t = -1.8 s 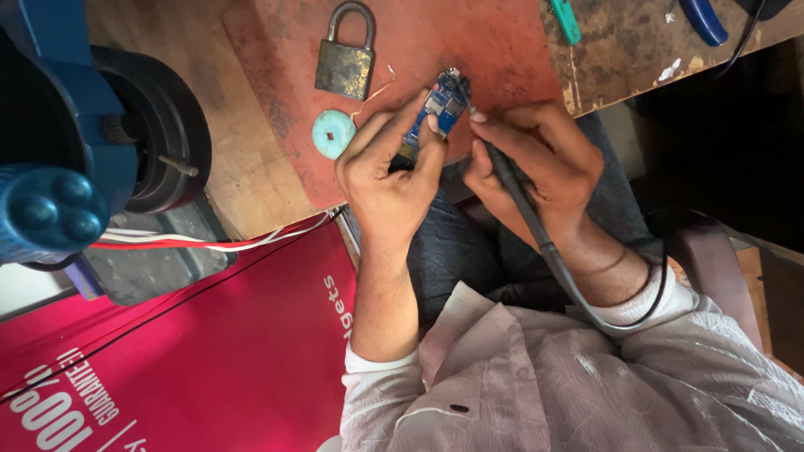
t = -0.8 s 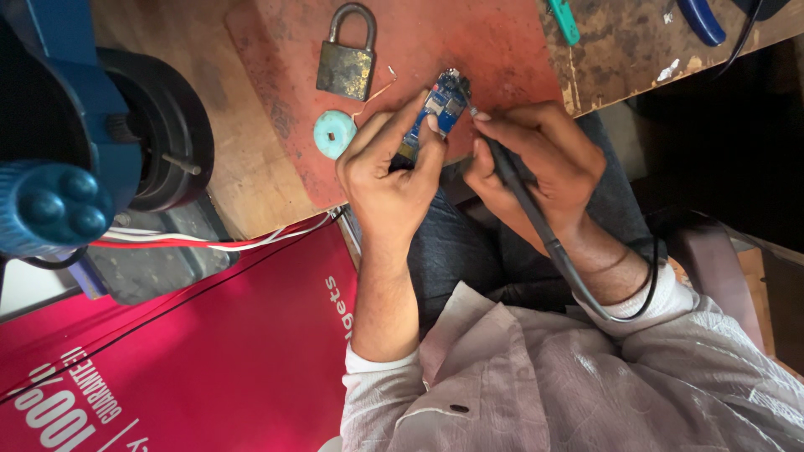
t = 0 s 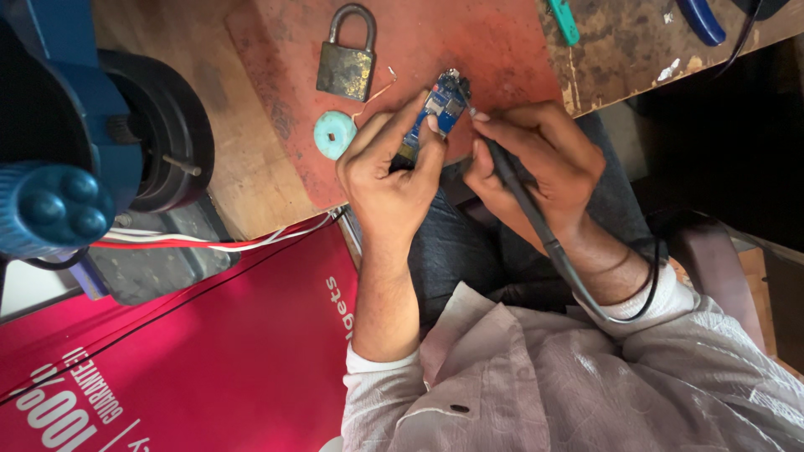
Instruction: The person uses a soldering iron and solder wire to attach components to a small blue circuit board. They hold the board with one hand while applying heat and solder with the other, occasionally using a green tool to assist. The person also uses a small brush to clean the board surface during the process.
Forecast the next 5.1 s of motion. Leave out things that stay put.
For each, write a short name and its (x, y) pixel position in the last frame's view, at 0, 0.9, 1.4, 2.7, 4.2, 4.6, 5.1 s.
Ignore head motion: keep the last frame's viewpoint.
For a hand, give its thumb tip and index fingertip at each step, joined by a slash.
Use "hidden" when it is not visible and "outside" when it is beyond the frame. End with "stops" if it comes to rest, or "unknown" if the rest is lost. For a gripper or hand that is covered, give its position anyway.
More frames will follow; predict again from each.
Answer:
small blue circuit board: (435, 114) (435, 114) (434, 115) (477, 165) (564, 399) (577, 410) (583, 412)
soldering iron with dark handle: (510, 177) (513, 175) (510, 180) (603, 184) (741, 374) (762, 387) (772, 396)
left hand: (429, 121)/(422, 89) (429, 120)/(422, 87) (428, 120)/(421, 90) (456, 178)/(449, 138) (540, 439)/(521, 373) (548, 445)/(535, 376) (555, 449)/(538, 378)
right hand: (476, 139)/(482, 115) (476, 139)/(485, 115) (477, 140)/(483, 119) (542, 154)/(580, 118) (634, 352)/(766, 338) (652, 364)/(790, 349) (656, 368)/(802, 360)

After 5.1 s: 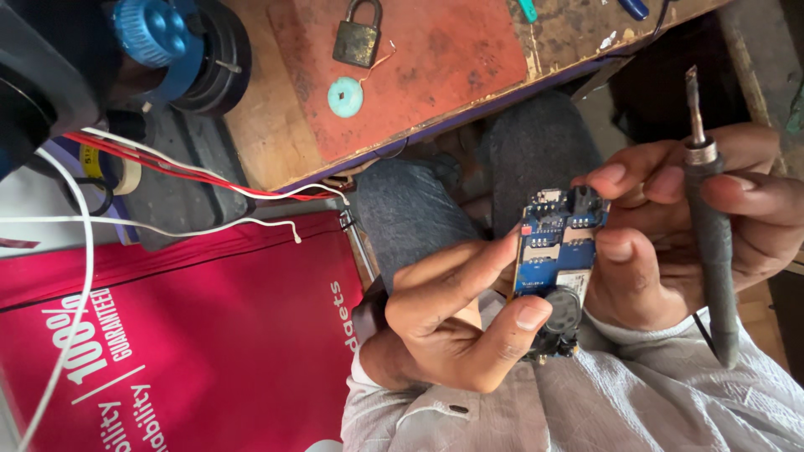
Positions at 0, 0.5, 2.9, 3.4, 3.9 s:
small blue circuit board: (557, 266) (559, 269) (432, 59) (436, 57) (429, 54)
left hand: (533, 304)/(513, 231) (538, 308)/(518, 238) (445, 69)/(432, 30) (450, 68)/(438, 44) (443, 65)/(435, 45)
right hand: (617, 224)/(726, 176) (622, 222)/(727, 182) outside unknown

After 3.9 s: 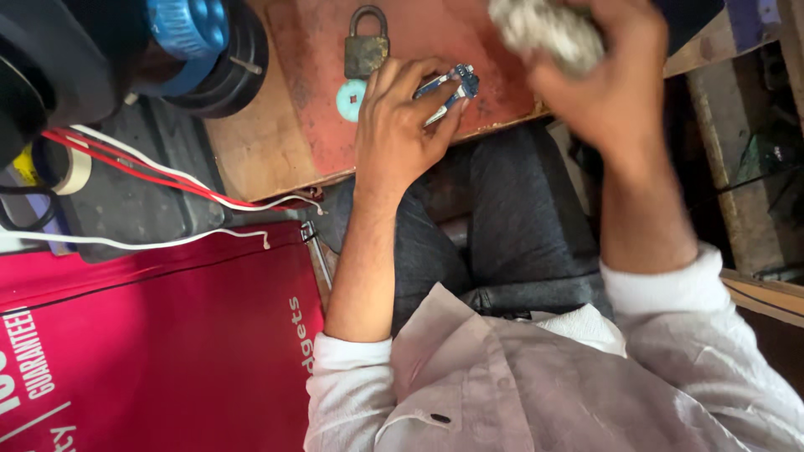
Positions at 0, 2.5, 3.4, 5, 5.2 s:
small blue circuit board: (448, 92) (449, 97) (454, 106) (449, 112) (450, 113)
left hand: (460, 102)/(456, 85) (462, 104)/(455, 87) (466, 111)/(455, 101) stops

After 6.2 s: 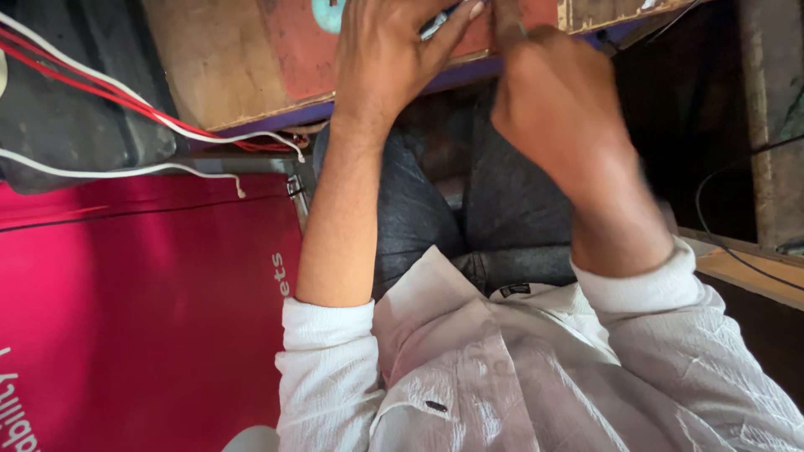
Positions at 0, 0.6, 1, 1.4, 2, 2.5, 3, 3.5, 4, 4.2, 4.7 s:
small blue circuit board: (437, 21) (435, 22) (431, 17) (445, 12) (443, 12) (444, 15) (454, 8) outside outside outside (421, 166)
teal green brush: (493, 6) (495, 6) (495, 2) (489, 3) (507, 20) (495, 12) outside outside outside stops
black USB cable: (668, 23) (668, 23) (668, 23) (668, 23) (668, 23) (668, 23) outside outside outside outside (655, 21)
right hand: (517, 73)/(511, 0) (514, 77)/(508, 6) (512, 78)/(506, 2) (511, 86)/(506, 20) (506, 68)/outside (507, 77)/outside (553, 77)/(552, 0) (579, 47)/(596, 1) (721, 68)/(738, 82) (715, 56)/(747, 29) (608, 74)/(610, 61)

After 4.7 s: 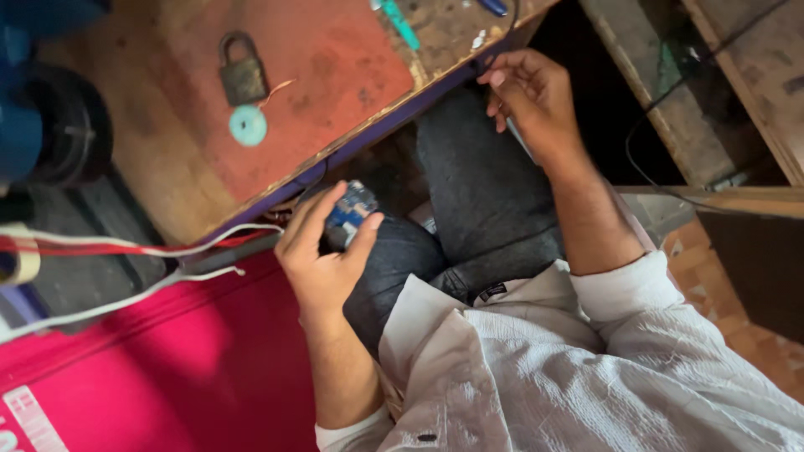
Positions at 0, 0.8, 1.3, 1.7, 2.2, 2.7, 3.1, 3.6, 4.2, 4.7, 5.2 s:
small blue circuit board: (350, 213) (367, 237) (404, 284) (401, 293) (403, 293) (404, 291) (408, 289) (416, 293) (422, 292) (446, 310) (459, 329)
black USB cable: (505, 31) (485, 65) (467, 218) (469, 226) (471, 230) (471, 229) (468, 229) (477, 233) (491, 232) (444, 183) (432, 195)
left hand: (374, 211)/(339, 184) (394, 236)/(361, 208) (431, 294)/(390, 262) (428, 305)/(387, 273) (427, 304)/(389, 270) (426, 302)/(394, 267) (426, 300)/(396, 266) (431, 305)/(403, 268) (435, 305)/(409, 271) (437, 325)/(418, 264) (451, 357)/(428, 288)
right hand: (492, 80)/(491, 69) (464, 100)/(473, 94) (455, 244)/(458, 230) (457, 251)/(456, 232) (451, 253)/(451, 235) (451, 252)/(450, 234) (450, 255)/(452, 238) (464, 258)/(458, 240) (464, 253)/(464, 235) (478, 200)/(471, 205) (475, 223)/(463, 228)

